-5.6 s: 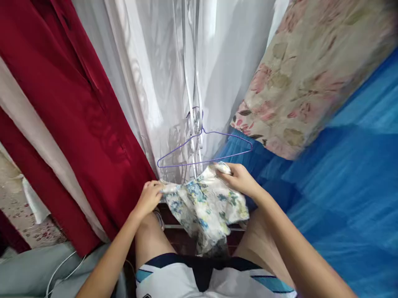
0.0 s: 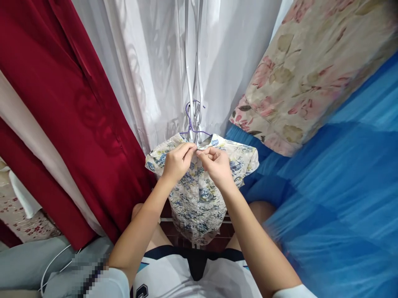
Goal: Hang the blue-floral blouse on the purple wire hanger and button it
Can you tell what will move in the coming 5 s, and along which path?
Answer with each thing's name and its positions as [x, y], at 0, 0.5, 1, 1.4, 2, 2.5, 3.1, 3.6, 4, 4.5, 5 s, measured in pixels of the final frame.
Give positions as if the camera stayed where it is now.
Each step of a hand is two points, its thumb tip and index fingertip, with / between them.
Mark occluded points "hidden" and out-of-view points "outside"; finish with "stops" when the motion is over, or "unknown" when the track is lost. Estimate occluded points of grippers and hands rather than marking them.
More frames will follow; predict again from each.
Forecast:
white blouse with blue flowers: [199, 189] [192, 169] [211, 204] [214, 234] [217, 184] [209, 186] [199, 181] [205, 186] [206, 177] [164, 239] [196, 176]
purple wire hanger: [194, 137] [194, 137] [194, 137] [194, 137] [194, 137] [194, 137] [194, 137] [190, 136] [178, 128] [175, 188] [225, 132]
left hand: [196, 148]/[199, 148] [137, 151]/[141, 151] [195, 176]/[199, 178] [229, 211]/[228, 190] [214, 176]/[214, 173] [168, 189]/[168, 191] [151, 138]/[151, 132] [165, 143]/[163, 143] [165, 137]/[164, 143] [204, 181]/[207, 174] unknown
right hand: [196, 153]/[201, 159] [186, 184]/[193, 190] [217, 198]/[217, 201] [226, 204]/[221, 210] [217, 134]/[219, 136] [217, 141]/[220, 144] [217, 139]/[213, 149] [269, 135]/[267, 152] [255, 118]/[242, 135] [196, 205]/[200, 171] [251, 164]/[261, 138]

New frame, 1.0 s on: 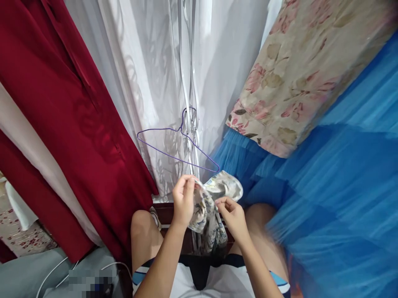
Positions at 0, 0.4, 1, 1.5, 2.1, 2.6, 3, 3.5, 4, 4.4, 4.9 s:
white blouse with blue flowers: [211, 209] [215, 239] [216, 187] [209, 190] [198, 186] [204, 190] [205, 181] [164, 247] [195, 181] [193, 192] [180, 190]
purple wire hanger: [179, 147] [179, 147] [179, 147] [179, 147] [179, 147] [187, 141] [175, 134] [174, 194] [221, 136] [198, 150] [197, 153]
left hand: [194, 180]/[198, 182] [229, 215]/[227, 194] [213, 180]/[213, 177] [168, 195]/[167, 197] [150, 144]/[150, 138] [164, 149]/[161, 149] [164, 142]/[163, 148] [203, 185]/[205, 178] unknown
right hand: [217, 202]/[217, 205] [226, 208]/[221, 214] [214, 138]/[216, 140] [214, 145]/[217, 148] [214, 143]/[210, 153] [264, 138]/[263, 155] [249, 123]/[238, 139] [196, 209]/[199, 175] [249, 167]/[256, 141] [236, 173]/[238, 142] [212, 198]/[209, 204]

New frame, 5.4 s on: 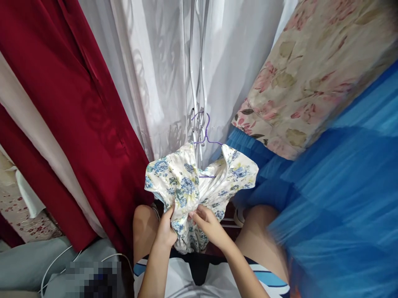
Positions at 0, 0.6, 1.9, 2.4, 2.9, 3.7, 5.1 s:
white blouse with blue flowers: [194, 192] [193, 190] [201, 189] [199, 185] [212, 203] [207, 214] [186, 198]
purple wire hanger: [206, 154] [206, 154] [206, 154] [206, 154] [190, 155] [208, 152] [208, 152]
right hand: [191, 211]/[192, 218] [203, 222]/[207, 236] [203, 166]/[206, 173] [193, 192]/[200, 200] [209, 141]/[205, 140] [205, 220]/[197, 196] [210, 174]/[213, 178]

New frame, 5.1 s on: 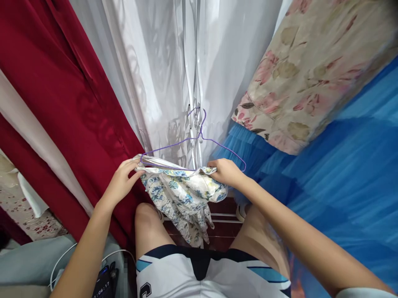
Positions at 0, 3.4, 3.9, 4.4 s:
white blouse with blue flowers: [183, 197] hidden [185, 192] [188, 186]
purple wire hanger: [198, 152] hidden [185, 145] [185, 145]
right hand: [209, 172]/[212, 175] [230, 272]/[223, 280] [201, 207]/[202, 206] [197, 204]/[202, 211]

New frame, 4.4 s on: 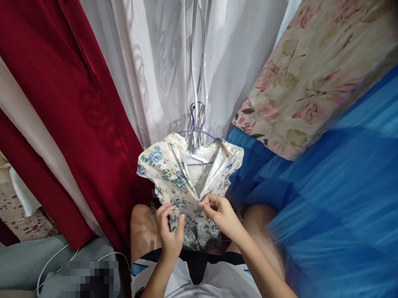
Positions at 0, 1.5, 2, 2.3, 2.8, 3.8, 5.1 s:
white blouse with blue flowers: [190, 186] [189, 175] [218, 205] [218, 231] [234, 199] [194, 199] [199, 187]
purple wire hanger: [196, 145] [196, 145] [196, 145] [196, 145] [196, 145] [196, 145] [164, 130]
left hand: [181, 215]/[173, 206] [130, 144]/[135, 146] [203, 190]/[206, 191] [219, 204]/[221, 191] [201, 186]/[202, 186] [164, 186]/[163, 185] [156, 137]/[159, 136]
right hand: [198, 204]/[203, 212] [189, 180]/[195, 188] [198, 218]/[197, 200] [216, 213]/[211, 212] [242, 142]/[243, 143] [213, 145]/[215, 153] [226, 134]/[218, 131]

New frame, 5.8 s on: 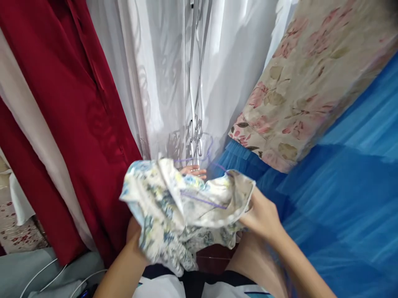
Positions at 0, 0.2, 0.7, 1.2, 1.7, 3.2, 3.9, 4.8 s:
white blouse with blue flowers: [183, 211] [195, 189] [197, 201] [197, 197] [211, 192] [209, 180] [230, 192] [233, 232]
purple wire hanger: [205, 178] [213, 150] [203, 157] stops
right hand: [233, 205]/[232, 179] [239, 176]/[241, 155] [233, 193]/[234, 181] [192, 217]/[193, 229] [208, 222]/[206, 232] [203, 198]/[206, 209] [229, 219]/[214, 224] [257, 209]/[250, 210]

